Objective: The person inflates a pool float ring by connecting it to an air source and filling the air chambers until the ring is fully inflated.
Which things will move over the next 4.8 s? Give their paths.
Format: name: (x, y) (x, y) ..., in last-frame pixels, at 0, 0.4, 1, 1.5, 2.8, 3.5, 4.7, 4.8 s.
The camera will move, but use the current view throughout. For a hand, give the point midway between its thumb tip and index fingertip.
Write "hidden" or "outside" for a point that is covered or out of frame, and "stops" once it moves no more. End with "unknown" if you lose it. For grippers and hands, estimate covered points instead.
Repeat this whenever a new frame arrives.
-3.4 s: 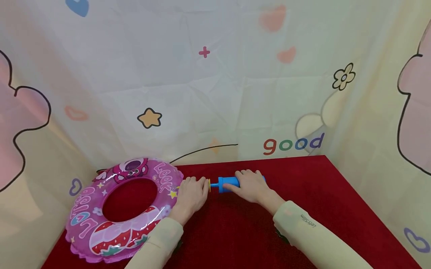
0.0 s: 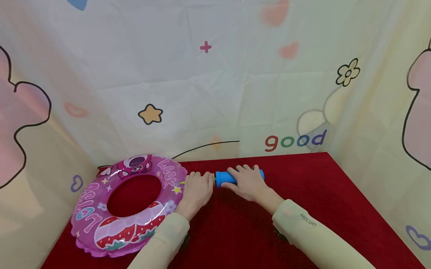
blue and yellow hand air pump: (223, 179) (240, 179) (248, 175) (222, 181) (239, 183) (227, 186) (238, 182) (233, 182)
right hand: (227, 175) (247, 175) (255, 170) (226, 178) (244, 180) (232, 183) (243, 178) (237, 179)

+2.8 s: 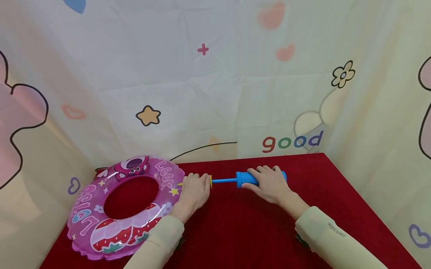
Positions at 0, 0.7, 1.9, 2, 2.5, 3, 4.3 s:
blue and yellow hand air pump: (240, 179) (229, 183) (239, 178) (234, 179) (228, 178) (250, 177) (231, 180)
right hand: (245, 175) (233, 179) (244, 173) (238, 175) (233, 174) (258, 172) (236, 175)

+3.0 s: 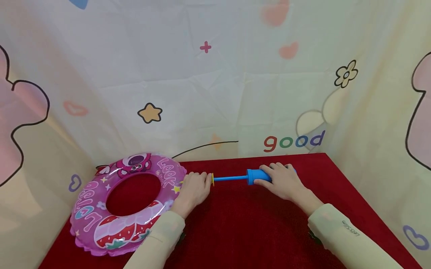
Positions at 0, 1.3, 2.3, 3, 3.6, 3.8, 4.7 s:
blue and yellow hand air pump: (249, 177) (230, 179) (240, 178) (227, 179) (253, 174) (251, 175) (224, 178)
right hand: (257, 172) (235, 175) (246, 174) (231, 173) (261, 169) (258, 170) (229, 173)

